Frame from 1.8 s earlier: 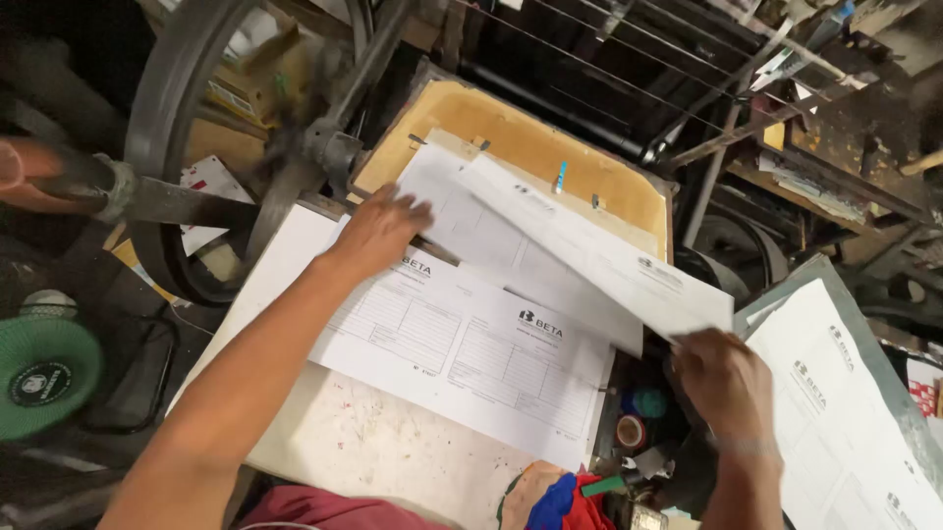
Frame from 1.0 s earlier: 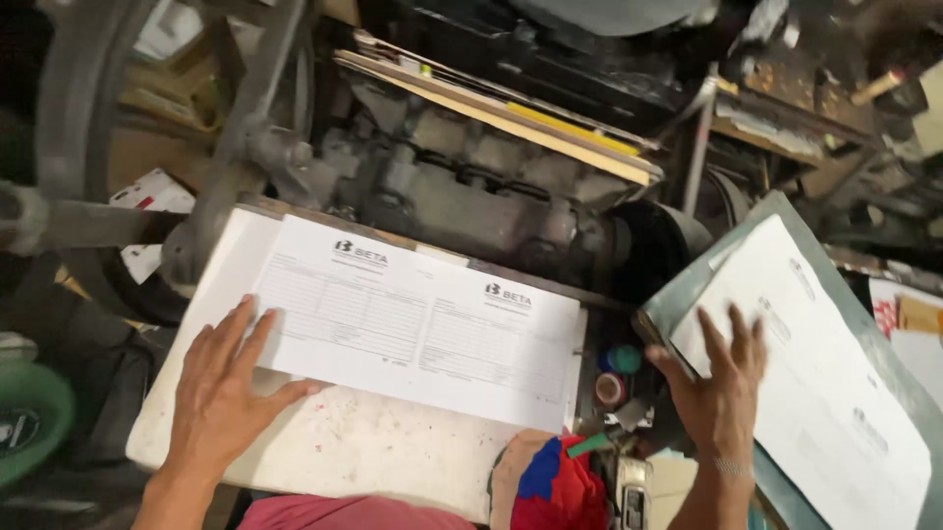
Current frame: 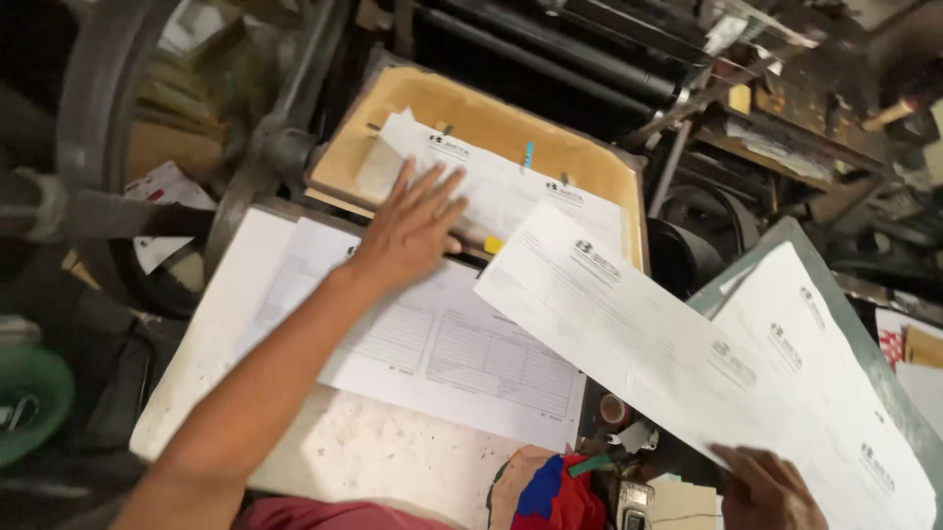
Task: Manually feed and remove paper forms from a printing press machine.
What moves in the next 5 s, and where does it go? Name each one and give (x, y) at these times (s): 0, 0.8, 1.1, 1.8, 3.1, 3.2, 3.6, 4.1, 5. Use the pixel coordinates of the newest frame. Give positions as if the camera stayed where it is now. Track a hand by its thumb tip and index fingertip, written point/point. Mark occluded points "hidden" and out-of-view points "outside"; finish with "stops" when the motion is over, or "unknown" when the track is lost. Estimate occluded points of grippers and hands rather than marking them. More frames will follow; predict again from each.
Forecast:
white BETA paper form: (501, 191) (396, 329) (396, 313) (396, 313) hidden hidden hidden hidden hidden
white BETA paper form: (641, 339) (413, 326) (413, 326) (413, 326) (413, 326) (413, 326) (413, 326) (413, 326) hidden
white BETA paper form: hidden (795, 365) (795, 365) (685, 358) hidden hidden hidden (491, 184) (396, 327)
white BETA paper form: hidden hidden hidden hidden (792, 405) (787, 398) (719, 401) (619, 306) hidden
left hand: (453, 240)/(460, 203) (317, 397)/(283, 307) (307, 385)/(262, 316) (583, 377)/(600, 358) (304, 397)/(262, 322) (298, 382)/(260, 311) (532, 390)/(562, 351) (442, 226)/(441, 163) (298, 374)/(265, 303)
right hand: (727, 470)/(711, 445) (573, 258)/(575, 208) (665, 384)/(734, 343) (646, 415)/(628, 395) (625, 389)/(658, 344) (661, 417)/(718, 382) (646, 421)/(634, 399) (721, 432)/(705, 412) (611, 294)/(624, 257)

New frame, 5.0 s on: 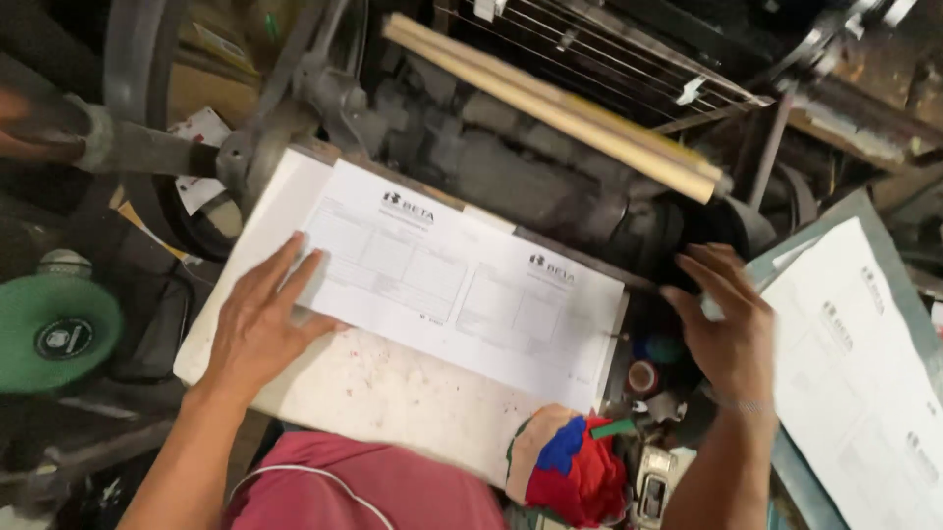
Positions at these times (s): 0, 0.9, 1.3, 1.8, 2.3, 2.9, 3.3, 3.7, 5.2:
white BETA paper form: hidden hidden (527, 148) (461, 293) (479, 304) (479, 304) (479, 304) hidden hidden
white BETA paper form: (855, 375) (702, 379) (626, 236) (547, 163) (543, 160) (538, 157) (533, 154) (478, 299) (464, 347)
white BETA paper form: hidden hidden hidden hidden (846, 404) (778, 424) (658, 272) (555, 164) (546, 181)
white BETA paper form: hidden hidden hidden hidden hidden hidden hidden (818, 412) (678, 338)
left hand: (343, 329)/(320, 256) (596, 342)/(603, 344) (439, 191)/(456, 156) (345, 338)/(332, 266) (342, 334)/(303, 253) (671, 444)/(719, 420) (461, 204)/(467, 156) (316, 300)/(355, 276) (498, 218)/(514, 158)
right hand: (667, 292)/(687, 256) (699, 442)/(693, 417) (729, 369)/(722, 359) (645, 240)/(645, 227) (712, 406)/(796, 381) (717, 435)/(699, 420) (757, 397)/(741, 391) (659, 239)/(654, 231) (761, 493)/(744, 471)

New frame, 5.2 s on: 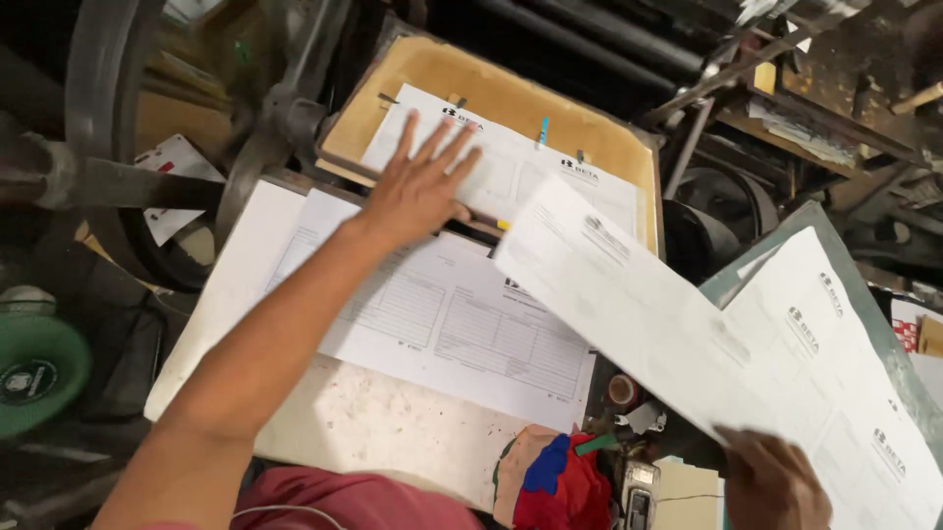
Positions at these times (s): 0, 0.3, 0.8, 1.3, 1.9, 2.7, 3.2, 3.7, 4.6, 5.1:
white BETA paper form: (501, 169) (484, 247) (420, 294) (424, 291) (424, 291) hidden hidden hidden hidden hidden
white BETA paper form: (648, 317) (564, 209) (512, 141) (512, 141) (512, 141) (446, 281) (488, 335) (488, 335) hidden hidden
white BETA paper form: hidden hidden (802, 348) (784, 372) (755, 416) (517, 143) hidden hidden (449, 304) (422, 318)
white BETA paper form: hidden hidden hidden hidden hidden (757, 372) (716, 411) (641, 407) (514, 179) hidden
left hand: (464, 213)/(474, 155) (356, 232)/(388, 217) (324, 359)/(301, 276) (322, 352)/(287, 261) (656, 401)/(663, 392) (313, 299)/(339, 269) unknown
right hand: (738, 458)/(721, 439) (652, 276)/(648, 269) (585, 237)/(590, 204) (732, 434)/(750, 431) (714, 463)/(705, 430) (611, 213)/(608, 204) (591, 410)/(637, 356) (614, 444)/(622, 419) (616, 248)/(615, 241) (617, 297)/(631, 263)

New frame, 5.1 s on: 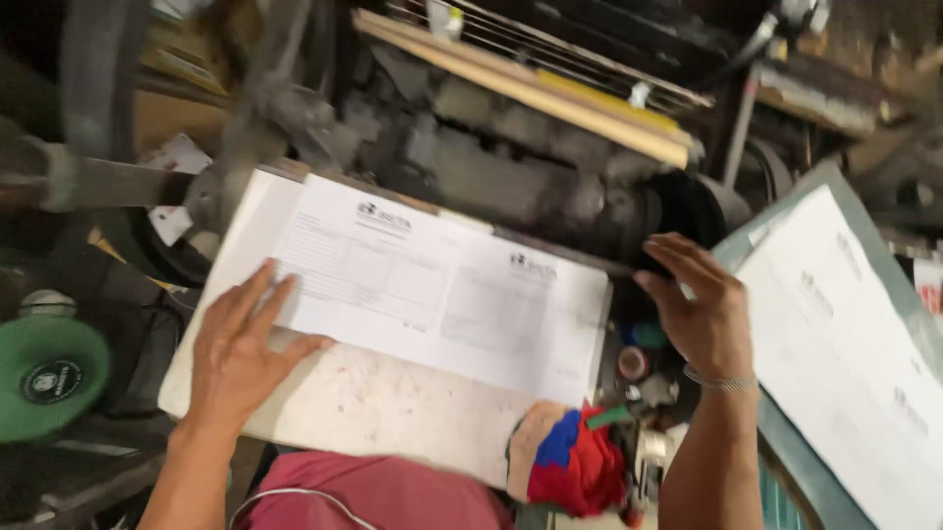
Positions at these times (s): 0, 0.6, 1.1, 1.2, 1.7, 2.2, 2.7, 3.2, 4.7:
white BETA paper form: hidden hidden (521, 156) (512, 152) (442, 296) (451, 293) (451, 293) (451, 293) hidden
white BETA paper form: (847, 353) (810, 375) (689, 324) (677, 283) (516, 142) (518, 143) (520, 144) (523, 146) (453, 289)
white BETA paper form: hidden (706, 366) (644, 398) (663, 386) (633, 355) (693, 370) (805, 405) (656, 288) hidden
left hand: (330, 353)/(299, 283) (376, 299)/(341, 237) (527, 248)/(536, 224) (476, 216)/(478, 166) (296, 324)/(328, 293) (327, 359)/(294, 285) (430, 325)/(415, 254) (483, 204)/(495, 167) (488, 360)/(487, 279)
right hand: (640, 275)/(654, 240) (754, 406)/(766, 393) (747, 444)/(738, 425) (753, 405)/(740, 396) (612, 208)/(609, 197) (757, 417)/(775, 402) (703, 388)/(739, 359) (731, 411)/(722, 394) (702, 398)/(692, 372)

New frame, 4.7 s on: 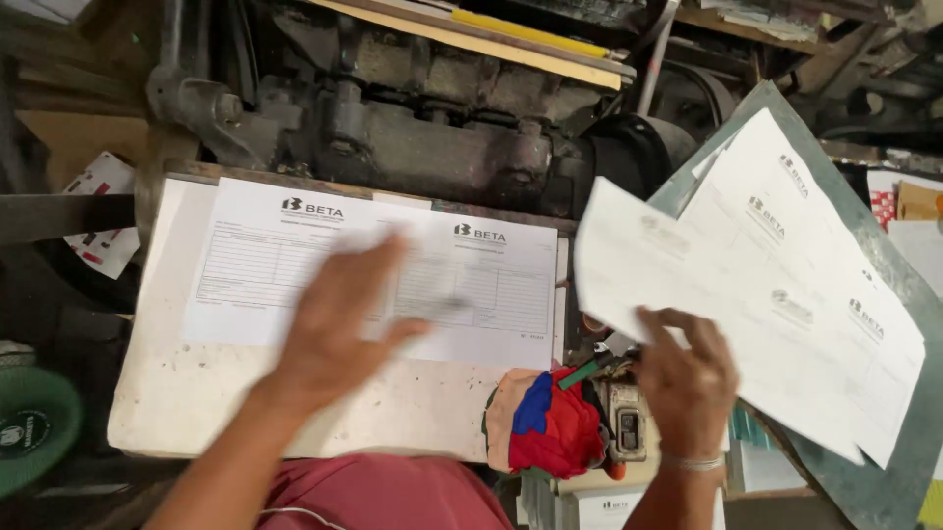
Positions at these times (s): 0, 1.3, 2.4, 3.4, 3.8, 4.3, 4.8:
white BETA paper form: (722, 309) (367, 311) stops
white BETA paper form: hidden (781, 265) (645, 275) hidden hidden hidden (453, 201)
white BETA paper form: hidden hidden hidden (792, 289) (790, 317) (718, 341) (547, 188)
left hand: (430, 339)/(407, 256) (289, 370)/(239, 286) (477, 236)/(478, 222) (288, 377)/(243, 296) (282, 368)/(213, 297) (607, 365)/(631, 339) (334, 211)/(346, 188)
right hand: (660, 338)/(645, 314) (567, 220)/(571, 177) (722, 404)/(718, 389) (581, 252)/(588, 208) (717, 347)/(735, 332) (678, 379)/(661, 352) (662, 276)/(652, 274)

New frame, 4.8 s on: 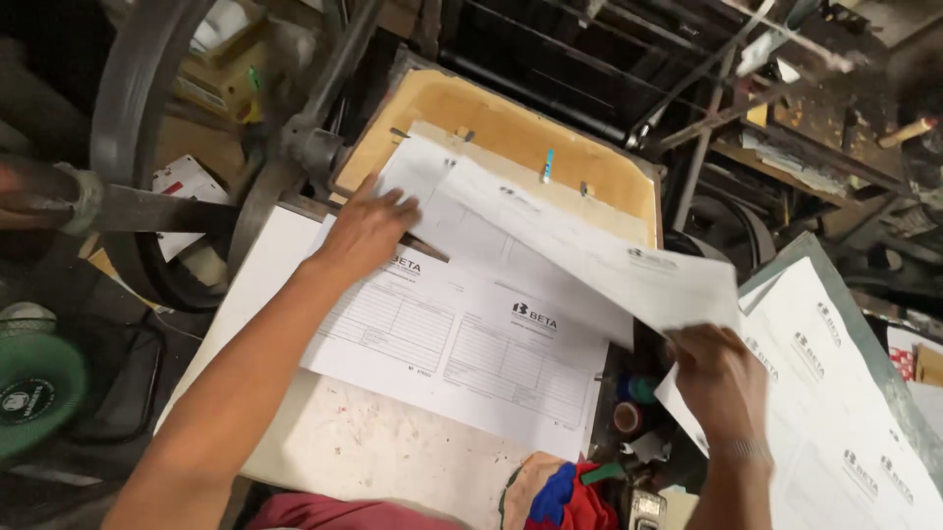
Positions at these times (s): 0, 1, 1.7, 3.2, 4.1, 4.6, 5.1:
white BETA paper form: (501, 247) (410, 329) (410, 329) hidden hidden hidden hidden
white BETA paper form: (589, 247) hidden (427, 352) (427, 352) (427, 352) hidden hidden
white BETA paper form: (788, 427) (773, 422) (686, 388) hidden (455, 231) (396, 368) (406, 328)
white BETA paper form: hidden hidden hidden (765, 445) (582, 290) (500, 199) hidden
white BETA paper form: hidden hidden hidden hidden (687, 471) (687, 471) (734, 408)
left hand: (398, 236)/(413, 219) (309, 380)/(270, 300) (537, 312)/(541, 290) (398, 379)/(382, 294) (370, 252)/(386, 229) (297, 407)/(280, 330) (307, 381)/(278, 301)
right hand: (680, 342)/(671, 339) (708, 434)/(723, 418) (752, 521)/(745, 494) (686, 452)/(697, 432) (666, 372)/(650, 366) (576, 279)/(575, 248) (689, 450)/(699, 425)

